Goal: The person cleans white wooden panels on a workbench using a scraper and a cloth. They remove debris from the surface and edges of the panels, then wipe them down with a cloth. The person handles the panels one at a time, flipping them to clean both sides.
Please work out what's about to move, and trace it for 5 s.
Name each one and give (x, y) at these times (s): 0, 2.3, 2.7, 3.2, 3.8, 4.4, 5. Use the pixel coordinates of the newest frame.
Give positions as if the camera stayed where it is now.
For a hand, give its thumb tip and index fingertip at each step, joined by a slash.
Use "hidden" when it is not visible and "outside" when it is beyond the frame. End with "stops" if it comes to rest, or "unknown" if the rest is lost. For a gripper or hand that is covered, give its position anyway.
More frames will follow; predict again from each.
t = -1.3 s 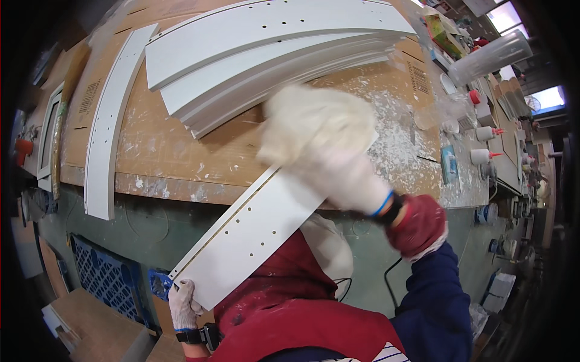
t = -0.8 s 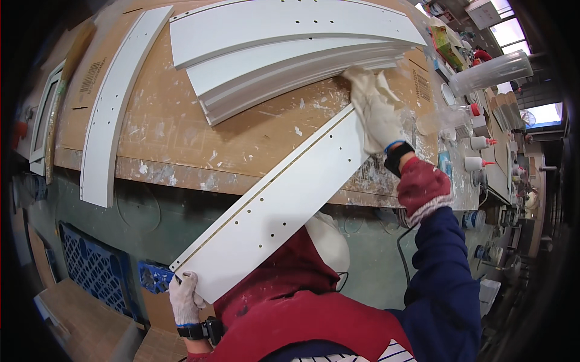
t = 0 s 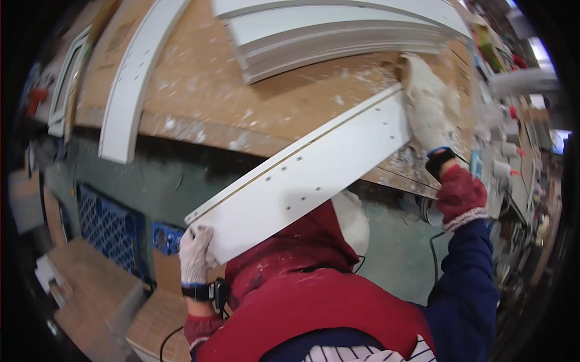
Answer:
white wooden panel with groove and holes: (304, 174) (293, 149) (288, 150) (282, 149) (289, 149) (280, 149) (292, 157)
cream wiping cloth: (426, 95) (446, 67) (420, 80) (421, 76) (449, 72) stops
small blue sanding block: hidden hidden hidden hidden hidden (470, 169) (454, 133)
left hand: (205, 229)/(209, 228) (193, 232)/(192, 227) (188, 226)/(187, 227) (181, 233)/(182, 234) (190, 236)/(188, 238) (175, 228)/(177, 229) (187, 230)/(189, 234)
right hand: (408, 102)/(409, 97) (436, 85)/(444, 72) (451, 147)/(453, 145) (401, 119)/(399, 104) (471, 153)/(474, 148) (468, 170)/(474, 169) (461, 136)/(458, 127)

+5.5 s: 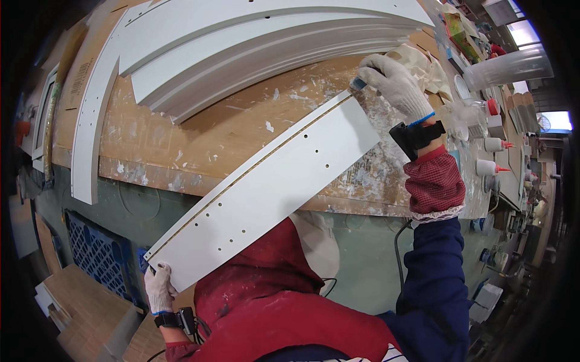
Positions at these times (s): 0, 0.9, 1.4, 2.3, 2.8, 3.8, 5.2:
white wooden panel with groove and holes: (265, 188) (269, 193) (263, 199) (242, 207) (241, 209) (248, 201) (223, 169)
small blue sanding block: (359, 83) hidden hidden hidden hidden (240, 218) (235, 272)
thin metal scraper blade: (151, 270) (154, 271) (158, 268) (165, 262) (166, 262) hidden (137, 281)
left hand: (161, 263)/(165, 264) (164, 266)/(166, 265) (170, 265)/(170, 264) (173, 265)/(178, 257) (173, 263)/(178, 257) (163, 251)/(178, 255) (143, 274)/(140, 267)
right hand: (362, 71)/(364, 72) (360, 73)/(362, 67) (365, 77)/(365, 66) (140, 249)/(120, 244) (136, 247)/(122, 244) (219, 191)/(226, 204) (220, 253)/(217, 239)

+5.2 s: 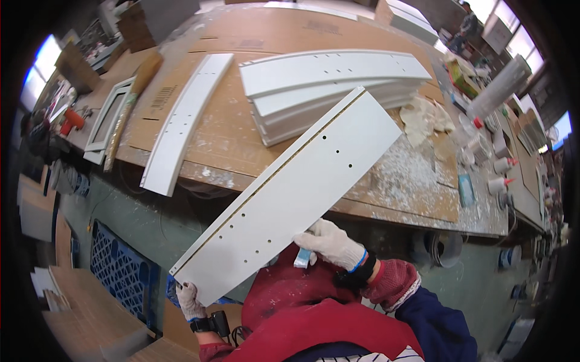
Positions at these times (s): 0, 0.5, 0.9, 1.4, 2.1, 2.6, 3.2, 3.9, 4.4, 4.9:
white wooden panel with groove and holes: (288, 193) (180, 165) (188, 129) (187, 120) (178, 119) stops
small blue sanding block: (303, 258) (186, 195) (187, 158) (242, 172) (427, 107) (426, 76) (429, 159) (429, 185) (423, 177) (422, 180)
white wooden panel with groove and holes: (335, 69) (335, 69) (335, 69) (335, 69) (335, 69) (335, 77) (329, 172) (311, 216) stops
left hand: (187, 280)/(186, 273) (152, 282)/(153, 277) (142, 199)/(146, 196) (149, 183)/(156, 199) (162, 155)/(168, 164) (259, 81)/(246, 102) (190, 226)/(190, 222) (213, 255)/(212, 262) stops
right hand: (295, 237)/(289, 232) (184, 174)/(187, 177) (189, 145)/(188, 151) (253, 178)/(248, 175) (435, 106)/(426, 108) (430, 75)/(427, 80) (438, 161)/(428, 161) (428, 190)/(428, 179) (421, 182)/(421, 171) (422, 185)/(421, 173)

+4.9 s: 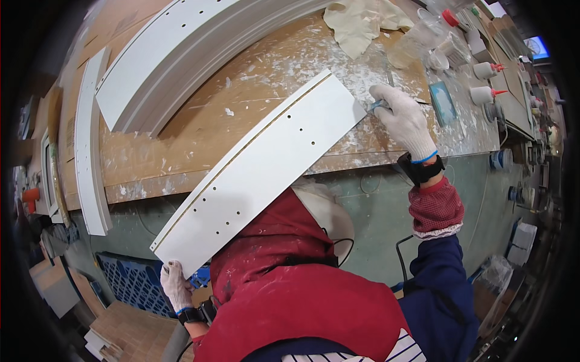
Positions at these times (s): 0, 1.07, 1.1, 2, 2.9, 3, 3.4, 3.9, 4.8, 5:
small blue sanding block: (375, 106) (251, 129) (233, 142) (157, 177) (390, 85) (389, 87) (386, 94) stops
white wooden panel with groove and holes: (254, 172) (228, 192) (228, 192) (221, 199) (260, 170) (260, 170) (260, 164) (263, 161) (266, 168) (264, 169)
thin metal scraper blade: hidden (170, 259) (171, 258) hidden (177, 258) (180, 257) (181, 259) (201, 230) (270, 145) (321, 77)
left hand: (172, 260)/(176, 266) (173, 252)/(185, 253) (172, 252)/(186, 253) (173, 245)/(188, 246) (182, 250)/(190, 254) (185, 250)/(194, 254) (182, 252)/(194, 252) (175, 250)/(193, 249) (200, 248)/(209, 247) (200, 247)/(205, 240)
right hand: (379, 110)/(375, 93) (268, 126)/(248, 109) (247, 138)/(226, 123) (167, 175)/(158, 159) (391, 93)/(410, 79) (350, 117)/(361, 96) (202, 283)/(206, 274) (196, 278)/(192, 262) (271, 155)/(267, 153) (324, 89)/(325, 81)

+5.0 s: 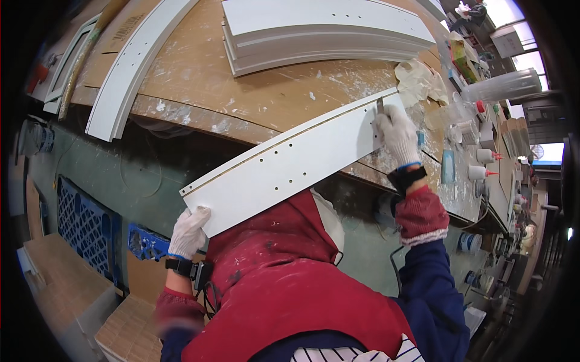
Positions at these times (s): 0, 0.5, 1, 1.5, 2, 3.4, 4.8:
thin metal scraper blade: (380, 109) (390, 104) (402, 104) hidden hidden (208, 213) hidden
left hand: (204, 207)/(209, 202) (203, 207)/(207, 198) (203, 208)/(206, 200) (202, 208)/(205, 199) (201, 207)/(207, 199) (165, 202)/(211, 188) (227, 225)/(225, 201)
right hand: (379, 117)/(380, 113) (390, 104)/(389, 104) (403, 106)/(400, 101) (393, 101)/(395, 98) (391, 98)/(394, 93) (218, 223)/(212, 215) (199, 192)/(200, 185)

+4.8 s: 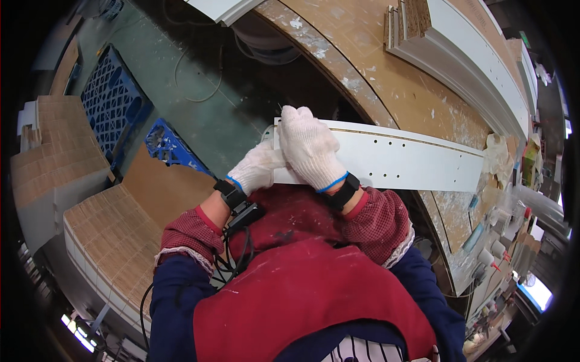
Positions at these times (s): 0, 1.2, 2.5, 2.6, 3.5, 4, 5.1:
white wooden panel with groove and holes: (388, 158) (389, 157) (378, 160) stops
thin metal scraper blade: hidden (279, 110) (448, 134) (465, 142) (485, 172) (387, 166) (350, 177)
left hand: (285, 174)/(296, 151) (291, 165)/(299, 150) (277, 162)/(283, 150) (274, 162)/(280, 148) (267, 148)/(268, 139) (264, 156)/(266, 137) (255, 159)/(249, 121)
right hand: (284, 129)/(290, 122) (287, 125)/(290, 118) (448, 144)/(448, 140) (465, 147)/(465, 146) (482, 177)/(477, 180) (386, 180)/(390, 169) (350, 197)/(350, 182)

